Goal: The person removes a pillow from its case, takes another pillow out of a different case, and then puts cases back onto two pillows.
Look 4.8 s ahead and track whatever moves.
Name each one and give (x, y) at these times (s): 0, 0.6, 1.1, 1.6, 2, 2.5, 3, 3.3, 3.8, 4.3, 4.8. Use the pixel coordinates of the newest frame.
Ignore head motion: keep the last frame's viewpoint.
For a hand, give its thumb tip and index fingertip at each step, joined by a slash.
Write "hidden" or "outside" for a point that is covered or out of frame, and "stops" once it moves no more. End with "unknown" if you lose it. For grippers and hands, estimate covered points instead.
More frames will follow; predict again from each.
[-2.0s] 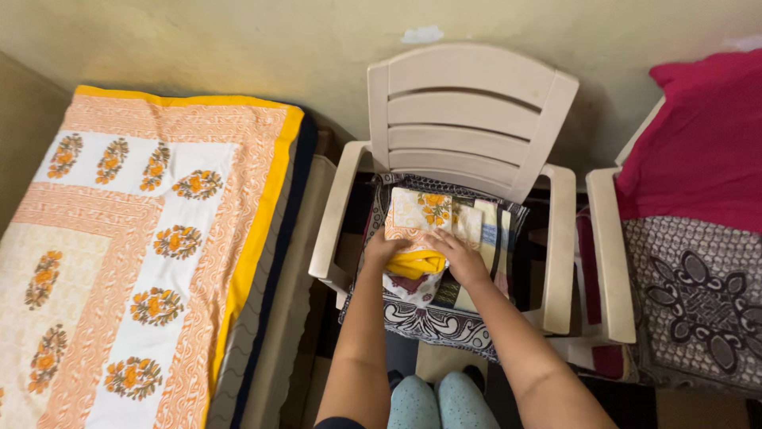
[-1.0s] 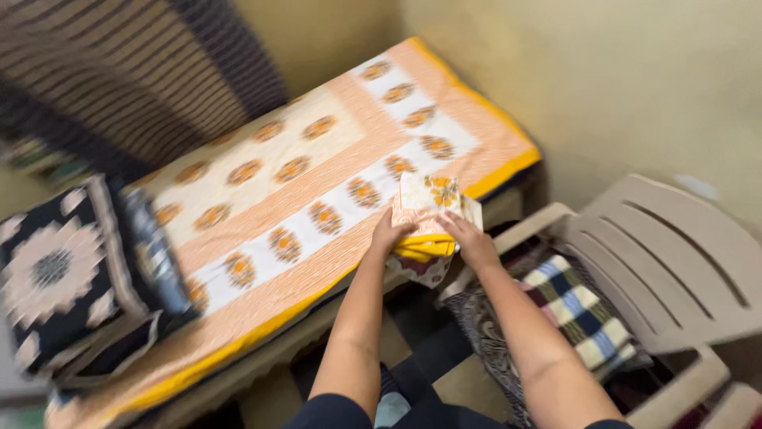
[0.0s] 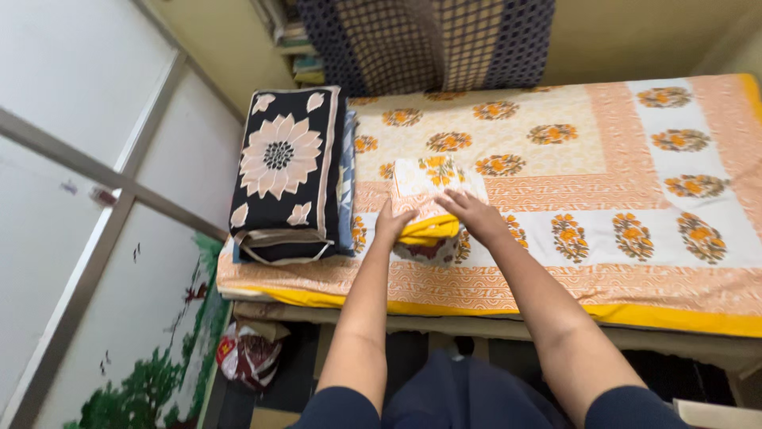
stack of folded floral pillowcases: (432, 205) (368, 109) (369, 146) (375, 151) (370, 156) (364, 139) stops
black pillowcase with large flower: (286, 164) (286, 164) (286, 164) (286, 164) (286, 164) (277, 166) (266, 158) (257, 142) (311, 127) (427, 161) (440, 153)
left hand: (418, 211)/(404, 195) (381, 195)/(365, 182) (382, 225)/(377, 198) (388, 235)/(396, 215) (362, 205)/(370, 191) (288, 195)/(274, 173) (292, 199)/(284, 181) (291, 182)/(283, 166) (346, 164)/(338, 141) (422, 234)/(434, 190) (409, 237)/(405, 187)
right hand: (468, 213)/(437, 199) (419, 190)/(396, 176) (415, 219)/(405, 200) (405, 227)/(400, 204) (404, 223)/(403, 208) (320, 217)/(341, 195) (309, 213)/(320, 208) (312, 187)/(313, 179) (385, 168)/(387, 147) (476, 205)/(467, 204) (496, 205)/(489, 203)

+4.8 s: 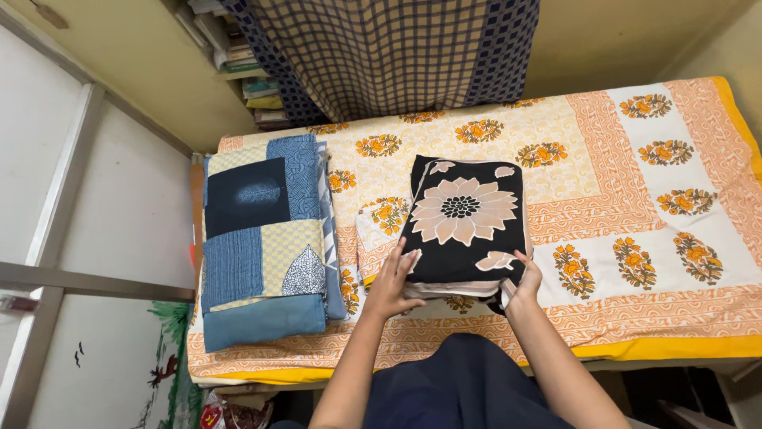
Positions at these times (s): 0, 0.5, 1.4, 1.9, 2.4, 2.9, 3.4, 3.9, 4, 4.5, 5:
black pillowcase with large flower: (462, 219) (467, 225) (530, 208) (491, 197) (479, 213) (491, 242) (480, 254) (470, 250) (468, 249) (455, 260) (455, 264)
white foam pillow: hidden (454, 275) (450, 187) (466, 156) (458, 175) (472, 170) (483, 184) (483, 188) (481, 189) (462, 192) (485, 200)
left hand: (426, 306)/(415, 251) (400, 243)/(411, 235) (429, 144)/(443, 133) (427, 144)/(454, 124) (403, 173)/(440, 147) (420, 181)/(431, 169) (474, 197)/(493, 139) (450, 190)/(450, 165) (448, 194)/(447, 167) (421, 193)/(417, 161) (454, 207)/(445, 162)
right hand: (516, 252)/(505, 247) (535, 263)/(539, 253) (452, 208)/(455, 160) (465, 171)/(476, 137) (473, 190)/(477, 164) (505, 172)/(499, 156) (494, 175)/(491, 152) (528, 199)/(527, 163) (529, 203)/(522, 161) (514, 227)/(523, 205) (457, 213)/(453, 152)

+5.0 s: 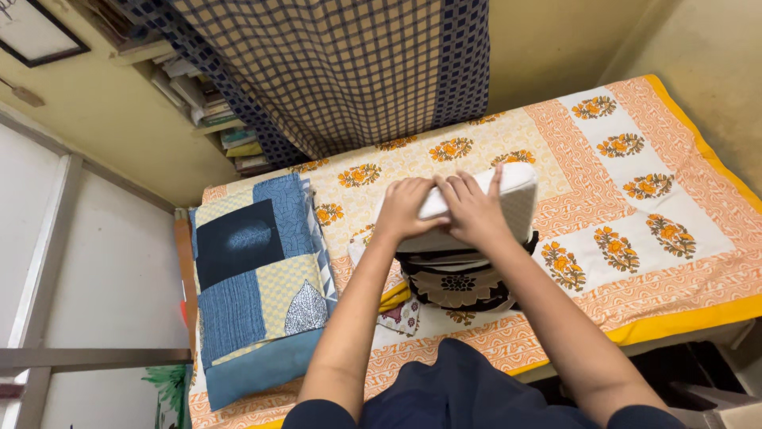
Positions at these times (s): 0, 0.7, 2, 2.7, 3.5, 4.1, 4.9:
black pillowcase with large flower: (458, 281) (462, 263) (470, 238) (526, 214) stops
white foam pillow: (476, 214) (501, 174) (611, 134) (453, 176) (481, 242) (481, 255) (481, 255)
blue patchwork pillowcase: (256, 266) (256, 266) (256, 266) (256, 266) (256, 266) (256, 266) (235, 267)
plain blue pillow: (257, 369) (257, 369) (257, 369) (257, 369) (257, 369) (257, 369) (223, 359)
left hand: (448, 225)/(432, 184) (406, 274)/(392, 245) (447, 215)/(446, 200) (376, 215)/(375, 201) (433, 259)/(434, 260) (324, 294)/(302, 274) (299, 337)/(281, 300)
right hand: (451, 231)/(438, 174) (504, 164)/(511, 134) (640, 115)/(668, 89) (471, 161)/(476, 165) (499, 324)/(496, 326) (486, 305)/(465, 276) (318, 336)/(337, 307)

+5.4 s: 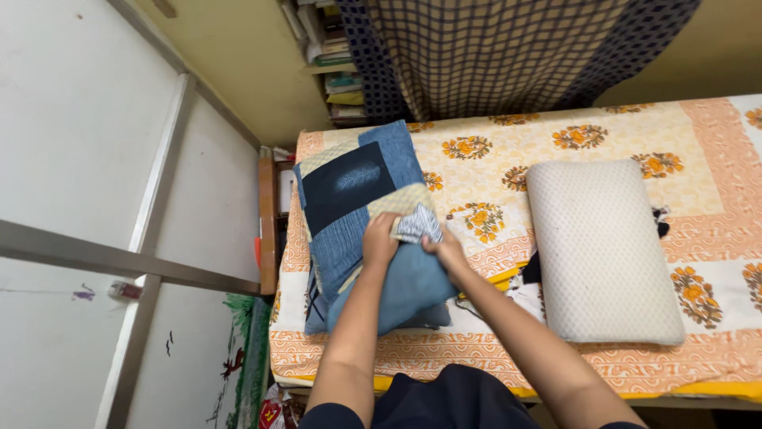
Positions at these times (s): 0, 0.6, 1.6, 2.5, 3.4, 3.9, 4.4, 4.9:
blue patchwork pillowcase: (363, 200) (509, 166) (542, 186) (551, 196) (593, 275) (575, 298) (566, 283) (541, 264)
plain blue pillow: (402, 284) (565, 290) (588, 227) (642, 235) outside (719, 266) (592, 250) (716, 270)
left hand: (394, 230)/(401, 216) (489, 184)/(498, 164) (431, 231)/(433, 220) (452, 209)/(456, 205) (500, 181)/(490, 149) (525, 202)/(516, 177) (561, 229)/(554, 186) (552, 201)/(552, 187)
right hand: (422, 243)/(425, 225) (531, 179)/(525, 159) (645, 184)/(622, 178) (519, 232)/(521, 208) (557, 210)/(573, 190) (559, 219)/(583, 176) (579, 207)/(587, 197) (544, 239)/(548, 213)

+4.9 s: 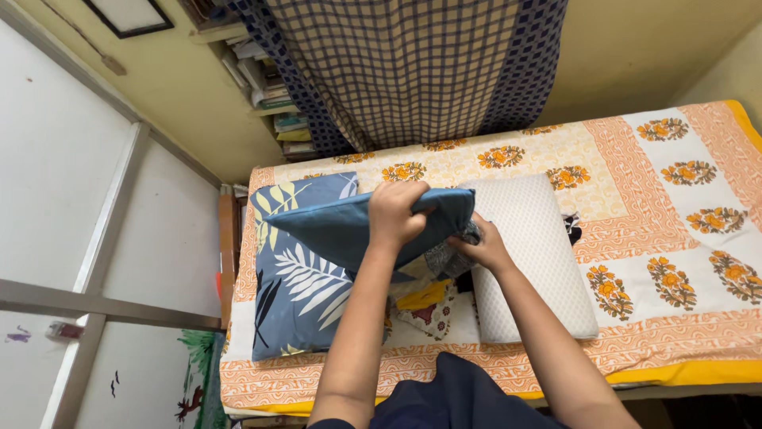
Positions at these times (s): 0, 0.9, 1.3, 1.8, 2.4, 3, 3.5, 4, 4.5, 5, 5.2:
blue patchwork pillowcase: (438, 265) (453, 259) (459, 253) (464, 251) (470, 246) (502, 248) (514, 242) (520, 251) (527, 254) (540, 255) (538, 251)
plain blue pillow: (369, 229) (365, 210) (366, 207) (346, 228) (358, 246) (365, 247) (368, 239) (370, 239) (383, 251) stops
left hand: (429, 207)/(425, 195) (373, 184)/(364, 164) (356, 172)/(352, 159) (325, 202)/(317, 185) (330, 224)/(314, 219) (391, 239)/(375, 199) (432, 216)/(420, 195) (434, 239)/(436, 211) (444, 240)/(432, 226) (470, 259)/(458, 238) (476, 258)/(470, 240)
right hand: (451, 243)/(454, 220) (526, 264)/(529, 256) (574, 253)/(562, 240) (603, 248)/(606, 241) (571, 185)/(562, 191) (426, 236)/(443, 222) (430, 236)/(430, 208) (444, 239)/(435, 219) (485, 239)/(478, 221) (473, 249)/(474, 228) (506, 241)/(496, 224)

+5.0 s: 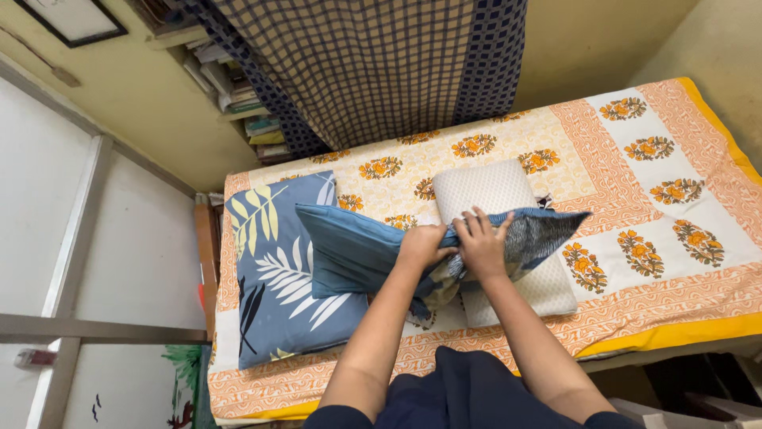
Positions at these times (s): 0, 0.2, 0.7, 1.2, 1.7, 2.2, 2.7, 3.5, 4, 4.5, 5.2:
blue patchwork pillowcase: (519, 243) (517, 240) (486, 259) (478, 257) (489, 277) (578, 210) (609, 216) (614, 223) stops
plain blue pillow: (371, 250) (369, 253) (382, 254) (374, 253) (408, 214) (404, 231) (398, 234) (424, 219) (477, 234) (504, 220) (499, 225)
left hand: (453, 254)/(440, 234) (459, 252)/(452, 235) (452, 254)/(442, 238) (476, 237)/(460, 222) (406, 182)/(386, 171) (435, 210)/(418, 199) (452, 224)/(434, 215) (457, 201)/(443, 193) (423, 168)/(434, 170) (437, 236)/(427, 222) (472, 280)/(485, 253)
right hand: (455, 243)/(455, 223) (487, 232)/(476, 217) (507, 218)/(498, 208) (498, 207)/(491, 198) (546, 252)/(540, 242) (647, 190)/(642, 173) (622, 219)/(647, 215) (516, 240)/(485, 246) (498, 233)/(505, 197) (554, 219)/(577, 164) (490, 279)/(498, 233)

